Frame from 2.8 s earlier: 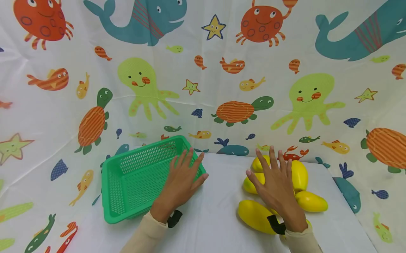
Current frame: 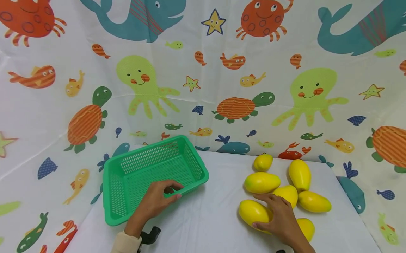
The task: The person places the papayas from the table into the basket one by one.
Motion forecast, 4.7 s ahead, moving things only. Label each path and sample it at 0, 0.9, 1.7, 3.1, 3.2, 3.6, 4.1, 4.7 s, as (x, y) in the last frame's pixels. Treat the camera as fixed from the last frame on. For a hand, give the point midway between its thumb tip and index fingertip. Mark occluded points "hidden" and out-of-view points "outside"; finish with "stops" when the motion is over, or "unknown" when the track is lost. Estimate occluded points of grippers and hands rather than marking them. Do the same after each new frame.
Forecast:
green plastic basket: (155, 179) (163, 183) (168, 185) (173, 195) stops
large yellow papaya: (259, 216) (258, 212) (253, 214) (254, 225) stops
left hand: (179, 194) (187, 197) (194, 200) (192, 204) (190, 202) (175, 195) (155, 193) (138, 193)
right hand: (248, 210) (246, 210) (242, 214) (242, 222) stops

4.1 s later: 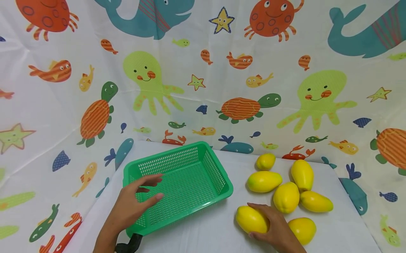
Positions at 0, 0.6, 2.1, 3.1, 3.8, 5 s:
green plastic basket: (176, 188) (176, 188) (176, 188) (185, 188) stops
large yellow papaya: (256, 222) (256, 223) (256, 223) (256, 225) (254, 225) (230, 214)
left hand: (158, 185) (141, 185) (129, 190) (139, 188) stops
right hand: (243, 219) (244, 220) (244, 219) (243, 223) (242, 222) (221, 213)

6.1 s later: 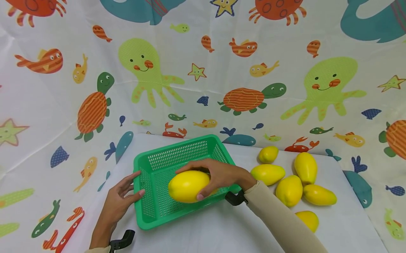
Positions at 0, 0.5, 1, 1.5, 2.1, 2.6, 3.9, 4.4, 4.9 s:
large yellow papaya: (192, 186) (181, 189) (177, 192) (175, 193) (172, 199) (172, 201) stops
right hand: (182, 186) (170, 189) (165, 193) (162, 196) (159, 202) (159, 205) (160, 195) (171, 180) (188, 169)

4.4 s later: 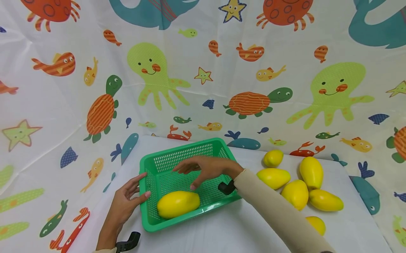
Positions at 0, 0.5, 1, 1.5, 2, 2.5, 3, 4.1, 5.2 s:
right hand: (177, 182) (194, 172) (212, 161) (227, 156) (244, 155) (253, 157) (259, 159) (264, 169) (260, 178)

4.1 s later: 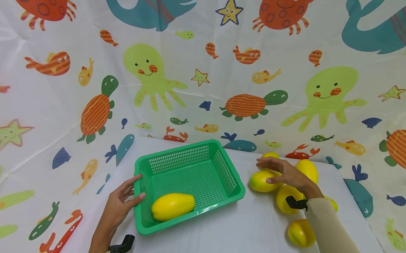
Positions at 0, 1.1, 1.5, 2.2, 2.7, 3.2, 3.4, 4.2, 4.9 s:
yellow papaya with green tip: (266, 181) (262, 185) (260, 189) (258, 190) (261, 187) (265, 183) (264, 181) (257, 173) (247, 170)
right hand: (259, 171) (256, 180) (255, 183) (254, 190) (257, 186) (261, 181) (260, 179) (253, 174) (241, 170)

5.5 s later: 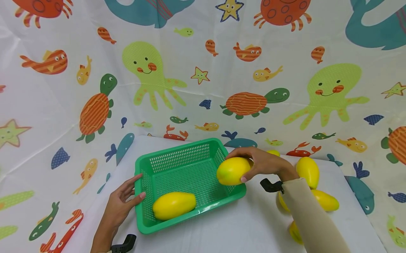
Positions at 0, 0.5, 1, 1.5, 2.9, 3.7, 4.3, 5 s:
yellow papaya with green tip: (235, 171) (224, 175) (216, 180) (211, 184) (207, 194) stops
right hand: (229, 170) (219, 175) (210, 180) (206, 185) (200, 196) (200, 196) (201, 195) (202, 184)

